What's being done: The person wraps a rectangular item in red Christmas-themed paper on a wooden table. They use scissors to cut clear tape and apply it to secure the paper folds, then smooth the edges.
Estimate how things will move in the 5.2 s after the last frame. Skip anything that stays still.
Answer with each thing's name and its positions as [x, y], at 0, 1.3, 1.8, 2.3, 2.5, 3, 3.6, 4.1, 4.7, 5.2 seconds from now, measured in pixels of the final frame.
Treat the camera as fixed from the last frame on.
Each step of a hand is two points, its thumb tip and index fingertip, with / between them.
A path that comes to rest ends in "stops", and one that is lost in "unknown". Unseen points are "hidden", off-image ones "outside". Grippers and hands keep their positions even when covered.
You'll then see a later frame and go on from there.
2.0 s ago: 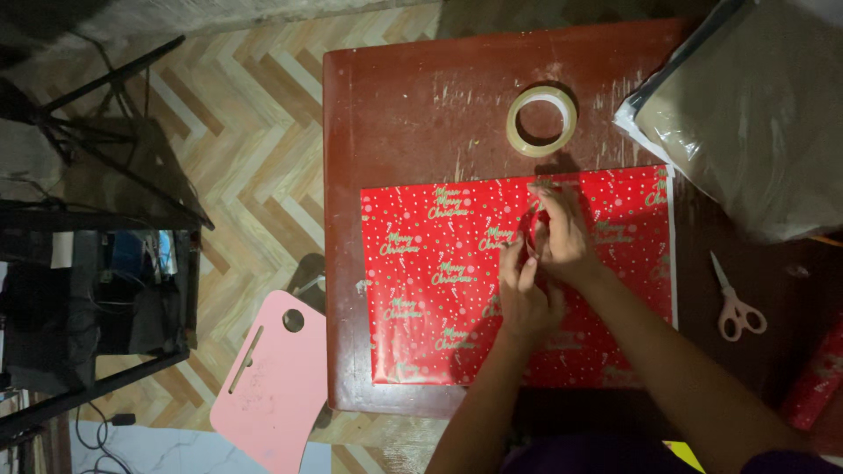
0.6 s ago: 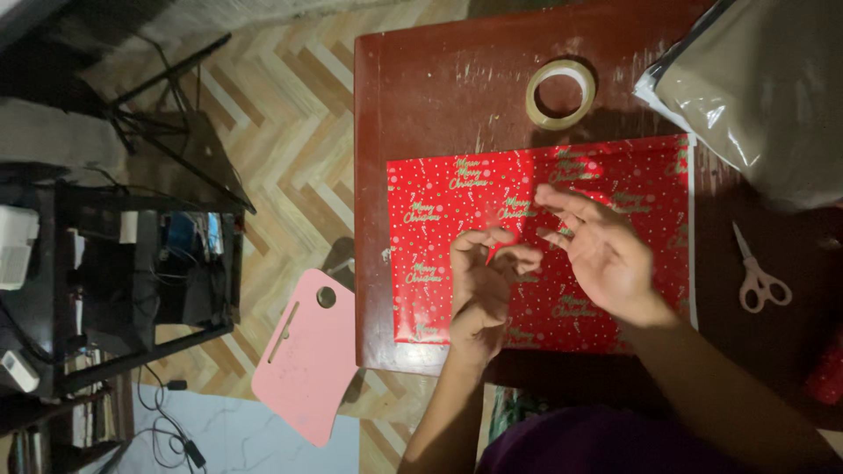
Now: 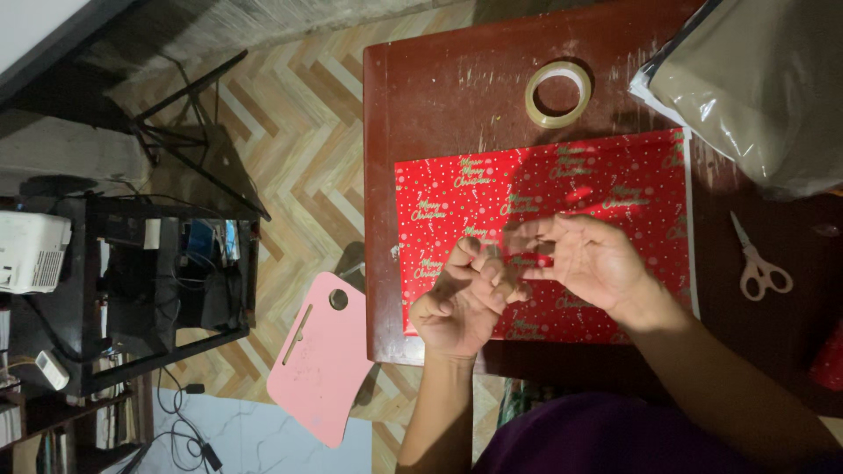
red Christmas wrapping paper package: [545, 241] [545, 241] [545, 241] [545, 241] [545, 241] [540, 240] [538, 244] [508, 247] [505, 253] [502, 259]
strip of clear tape: [507, 248] [529, 151] [527, 150] [527, 149] [526, 149] [528, 146] [529, 148] hidden hidden hidden
left hand: [444, 306]/[471, 253] [501, 152]/[496, 155] [501, 155]/[496, 164] [502, 155]/[497, 165] [502, 157]/[497, 164] [519, 146]/[475, 153] [502, 149]/[475, 152] [498, 171]/[467, 142] [586, 181]/[552, 145] [541, 179]/[508, 149]
right hand: [567, 216]/[523, 233] [554, 150]/[561, 146] [552, 148]/[561, 148] [550, 146]/[559, 147] [552, 146]/[561, 146] [533, 152]/[568, 141] [555, 145]/[566, 137] [650, 151]/[647, 134] [604, 189]/[621, 152] [605, 183]/[622, 147]

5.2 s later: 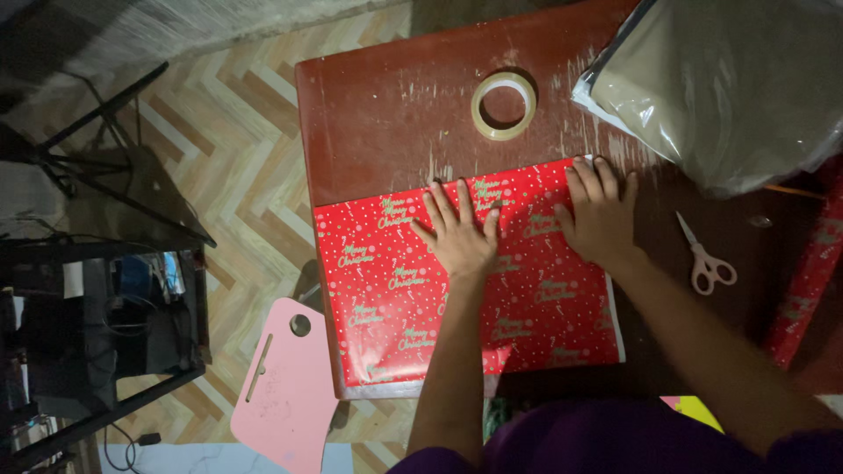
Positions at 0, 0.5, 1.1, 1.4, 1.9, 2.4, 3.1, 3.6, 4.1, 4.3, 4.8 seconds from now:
roll of clear tape: [503, 105] [496, 121] [532, 223] [565, 278] [594, 275] [589, 313] [571, 299] [567, 301] [567, 298] [565, 300] [558, 295]
pink-handled scissors: [699, 254] [699, 254] [699, 254] [699, 254] [699, 254] [692, 258] [658, 257] [609, 237] [591, 236] stops
left hand: [495, 207]/[459, 178] [472, 199]/[441, 176] [486, 238]/[487, 233] [483, 277]/[478, 274] [491, 292]/[484, 290] [565, 323]/[563, 306] [559, 289]/[562, 275] [554, 293]/[569, 280] [547, 292]/[563, 281] [551, 295]/[566, 278] [546, 290]/[563, 278]
right hand: [558, 206]/[571, 169] [522, 148]/[513, 146] [550, 258]/[546, 248] [582, 293]/[584, 291] [584, 292]/[599, 284] [693, 291]/[696, 277] [671, 279]/[671, 263] [653, 262]/[615, 230] [628, 246]/[597, 228] stops

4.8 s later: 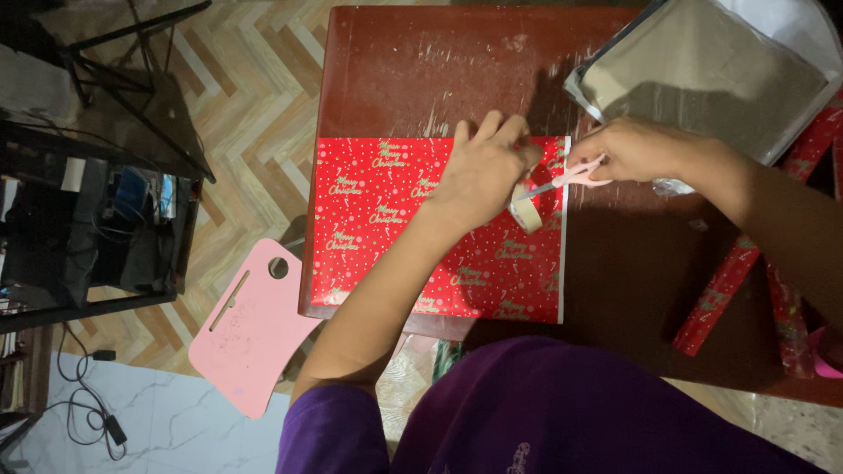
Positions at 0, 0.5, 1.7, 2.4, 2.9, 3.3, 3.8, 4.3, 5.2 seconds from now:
roll of clear tape: [524, 209] [517, 195] [517, 212] hidden hidden [532, 262] stops
pink-handled scissors: [565, 179] [572, 174] [633, 256] hidden hidden [636, 265] stops
strip of clear tape: hidden [511, 157] [544, 234] [578, 222] [548, 212] [529, 205] [521, 182] [533, 133] [530, 135]
left hand: [513, 174]/[529, 168] [506, 160]/[507, 152] [518, 241]/[557, 242] [508, 283]/[524, 262] [467, 271]/[485, 243] [462, 247]/[482, 231] [488, 181]/[493, 184] [511, 131]/[497, 136] [507, 133]/[498, 133]
right hand: [591, 183]/[569, 166] [598, 180]/[577, 166] [638, 262]/[643, 273] [610, 214]/[580, 204] [597, 209]/[562, 221] [571, 219]/[556, 213] [553, 183]/[555, 180] [556, 134]/[565, 134] [551, 139]/[559, 144]

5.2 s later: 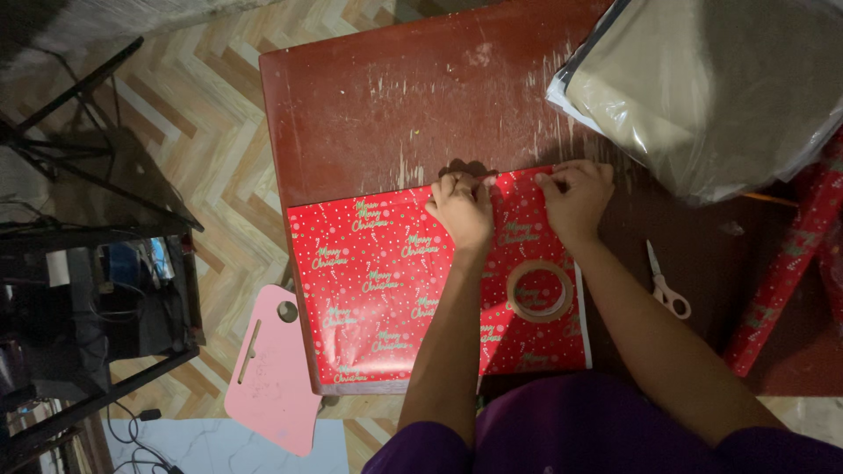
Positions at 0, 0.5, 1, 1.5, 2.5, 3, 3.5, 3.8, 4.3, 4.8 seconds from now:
red Christmas wrapping paper package: [443, 279] [443, 278] [445, 284] [441, 304] stops
roll of clear tape: [539, 291] [539, 291] [539, 291] [539, 291] [535, 282] [529, 273] [527, 287] [522, 295] [523, 297] [550, 296]
left hand: [488, 180]/[478, 182] [488, 180]/[469, 188] [498, 181]/[465, 177] [378, 270]/[366, 259] [497, 366]/[505, 345] [537, 360]/[531, 348] [510, 431]/[490, 402] [486, 441]/[475, 426] [488, 442]/[485, 444] [523, 451]/[494, 433]
right hand: [541, 178]/[551, 183] [545, 177]/[561, 184] [525, 180]/[562, 178] [593, 231]/[595, 230] [620, 320]/[591, 301] [585, 370]/[581, 353] [525, 420]/[522, 400] [518, 432]/[515, 415] [521, 429]/[518, 409] [527, 434]/[525, 434]

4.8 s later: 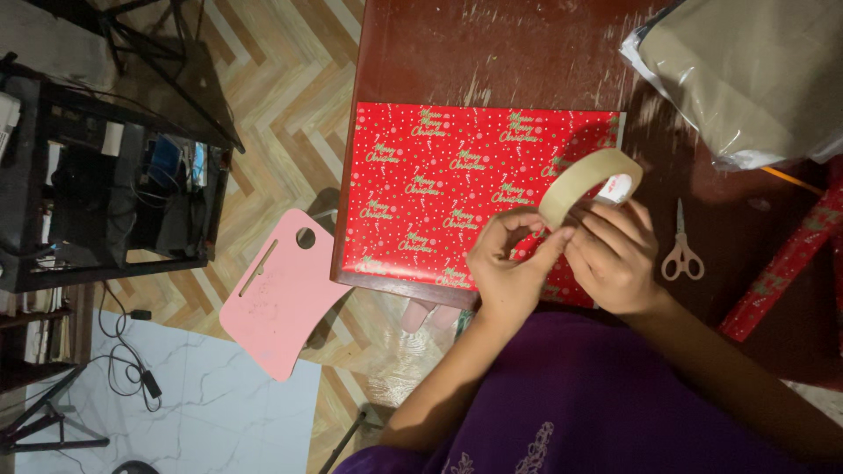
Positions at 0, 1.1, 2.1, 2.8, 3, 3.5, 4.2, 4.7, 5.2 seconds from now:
roll of clear tape: [589, 188] [571, 192] [545, 209] [545, 202] [555, 204] stops
pink-handled scissors: [681, 244] [681, 244] [681, 244] [681, 244] [681, 244] [679, 228] [618, 161] [591, 164] [598, 165]
left hand: [566, 230]/[540, 217] [538, 220]/[545, 210] [500, 132]/[489, 124] [542, 112]/[541, 93] [547, 107]/[556, 96] [559, 115]/[568, 101] [553, 123]/[568, 100] [549, 149]/[569, 110] [538, 132]/[570, 68]
right hand: [567, 232]/[568, 222] [560, 240]/[569, 221] [552, 213]/[551, 220] [540, 186]/[549, 202] [595, 207]/[609, 201] [673, 255]/[693, 256] [644, 184]/[625, 154] [621, 172]/[599, 153] [623, 173]/[606, 155]

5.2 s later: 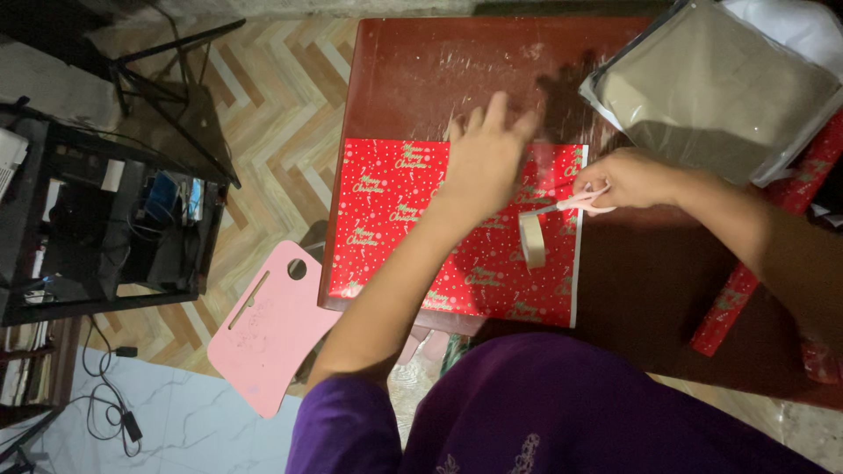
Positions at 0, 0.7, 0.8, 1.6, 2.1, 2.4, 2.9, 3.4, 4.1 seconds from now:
roll of clear tape: [531, 240] [545, 227] [545, 229] [567, 199] [524, 111] [517, 90] stops
pink-handled scissors: [568, 203] [593, 205] [598, 201] [657, 242] stops
strip of clear tape: [539, 118] [531, 200] [532, 202] [516, 179] [412, 120] [373, 122] [374, 98] [431, 96] [465, 141]
left hand: [509, 175]/[534, 119] [549, 248]/[521, 203] [548, 246]/[521, 203] [561, 228]/[515, 182] [502, 188]/[399, 126] [469, 180]/[355, 119] [346, 213]/[359, 109] [348, 203]/[423, 108] [419, 168]/[409, 152]
right hand: [593, 209]/[578, 192] [611, 220]/[599, 202] [618, 216]/[609, 200] [588, 218]/[583, 197] [542, 110]/[543, 106] [533, 90]/[538, 95] [516, 127]/[516, 117] [525, 166]/[538, 172] [515, 148]/[517, 137]

